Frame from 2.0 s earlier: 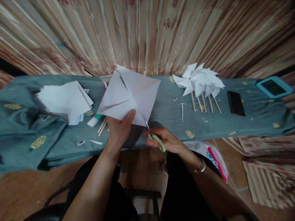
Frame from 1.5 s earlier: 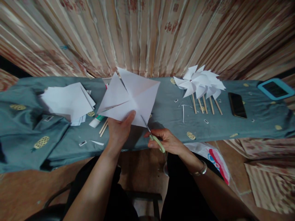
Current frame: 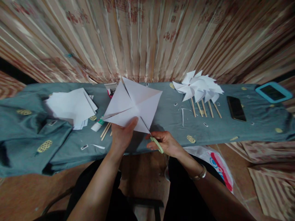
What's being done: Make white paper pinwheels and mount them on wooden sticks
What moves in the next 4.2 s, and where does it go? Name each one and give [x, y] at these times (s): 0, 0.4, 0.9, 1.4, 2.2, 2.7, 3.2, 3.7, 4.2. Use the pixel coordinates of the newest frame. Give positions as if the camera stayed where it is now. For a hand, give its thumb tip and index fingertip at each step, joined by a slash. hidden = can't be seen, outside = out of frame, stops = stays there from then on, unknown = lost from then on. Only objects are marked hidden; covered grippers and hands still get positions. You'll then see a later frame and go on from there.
white paper square with diagonal slits: [134, 106] [138, 109] [138, 109] [140, 110] [141, 111] [136, 110] [139, 115] [156, 128] [158, 106]
scissors with light green handles: [152, 137] [152, 137] [152, 137] [153, 136] [153, 135] [151, 138] [184, 118] [178, 119] [181, 115]
left hand: [139, 117]/[130, 110] [141, 120]/[135, 114] [141, 120]/[133, 113] [142, 122]/[136, 114] [143, 123]/[139, 118] [141, 120]/[134, 112] [139, 125]/[133, 118] [151, 133]/[147, 128] [142, 115]/[147, 115]
right hand: [146, 149]/[147, 145] [146, 149]/[146, 142] [145, 147]/[149, 144] [145, 147]/[151, 145] [145, 146]/[153, 144] [145, 148]/[148, 146] [177, 120]/[173, 120] [171, 125]/[168, 120] [170, 116]/[172, 115]

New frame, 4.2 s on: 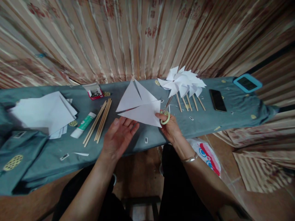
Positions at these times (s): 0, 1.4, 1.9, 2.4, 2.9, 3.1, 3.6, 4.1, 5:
white paper square with diagonal slits: [142, 105] [122, 104] [122, 104] [120, 104] [120, 105] [123, 106] [123, 106] [126, 108] [128, 108]
scissors with light green handles: [165, 112] [146, 136] stops
left hand: [120, 117]/[129, 116] [127, 115]/[120, 108] [128, 115]/[121, 111] [127, 116]/[120, 111] [127, 116]/[120, 111] [129, 117]/[123, 113] [129, 118]/[123, 113] [131, 119]/[124, 110] [133, 121]/[127, 112]
right hand: [154, 114]/[157, 113] [146, 143]/[139, 144] [144, 144]/[140, 143] [142, 148]/[139, 143] stops

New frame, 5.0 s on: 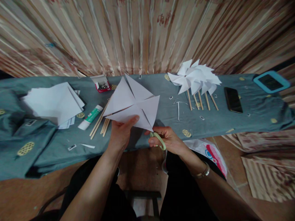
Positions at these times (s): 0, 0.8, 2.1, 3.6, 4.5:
white paper square with diagonal slits: [136, 103] [137, 103] [138, 105] [136, 107] [141, 115]
scissors with light green handles: [154, 133] [154, 133] [155, 133] [173, 118] [174, 113]
left hand: [141, 116]/[135, 107] [141, 117]/[132, 104] [142, 118]/[135, 107] [140, 117]/[133, 111] [133, 118]/[119, 101]
right hand: [147, 145]/[145, 138] [146, 145]/[146, 138] [146, 144]/[149, 140] [176, 124]/[178, 115] [177, 118]/[180, 112]

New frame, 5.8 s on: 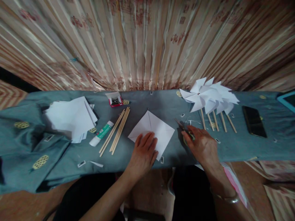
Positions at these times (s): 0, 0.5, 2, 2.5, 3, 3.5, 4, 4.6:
white glue stick cap: [94, 142] [94, 142] [94, 142] [94, 142] [94, 142] [94, 142] [94, 142] [110, 144]
left hand: [157, 151]/[157, 141] [158, 151]/[159, 141] [142, 150]/[143, 139] [136, 148]/[136, 140] [131, 144]/[132, 139] [134, 139]/[132, 137] [143, 142]/[148, 137] [111, 131]/[106, 119]
right hand: [184, 132]/[187, 127] [147, 134]/[145, 129] [146, 134]/[143, 125] [146, 134]/[143, 125] [146, 134]/[144, 125] [137, 145]/[142, 127] [180, 126]/[178, 119] [160, 127]/[158, 122]

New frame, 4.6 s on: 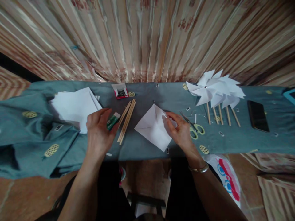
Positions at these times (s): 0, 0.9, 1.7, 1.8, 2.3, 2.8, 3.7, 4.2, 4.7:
green and white glue stick: [112, 121] [153, 132] [173, 120] [174, 121] [174, 122] [164, 129] [159, 127] stops
white glue stick cap: [119, 135] [145, 139] [115, 120] [112, 118] stops
left hand: [119, 122]/[114, 110] [155, 140]/[155, 130] [117, 117]/[116, 110] [121, 117]/[119, 107] [167, 138]/[158, 122] [165, 133]/[159, 127] [161, 130]/[155, 123] [160, 131]/[155, 125] [163, 131]/[157, 125]
right hand: [167, 119]/[165, 114] [157, 131]/[153, 128] [178, 117]/[173, 118] [179, 117]/[175, 119] [180, 119]/[177, 121] [178, 125]/[168, 125] [170, 132]/[166, 126] [170, 132]/[166, 130] [172, 130]/[166, 130]

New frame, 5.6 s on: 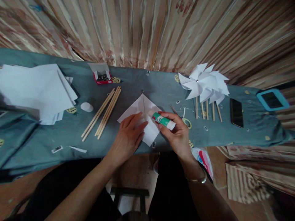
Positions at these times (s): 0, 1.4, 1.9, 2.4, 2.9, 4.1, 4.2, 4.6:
green and white glue stick: [163, 120] [156, 117] [149, 121] [151, 122] [152, 123] [150, 118] [149, 118] [151, 115]
right hand: [158, 124]/[161, 116] [154, 120]/[155, 112] [150, 126]/[145, 115] [152, 127]/[146, 117] [151, 128]/[147, 119] [147, 122]/[146, 115] [146, 122]/[146, 115] [147, 119]/[147, 113]

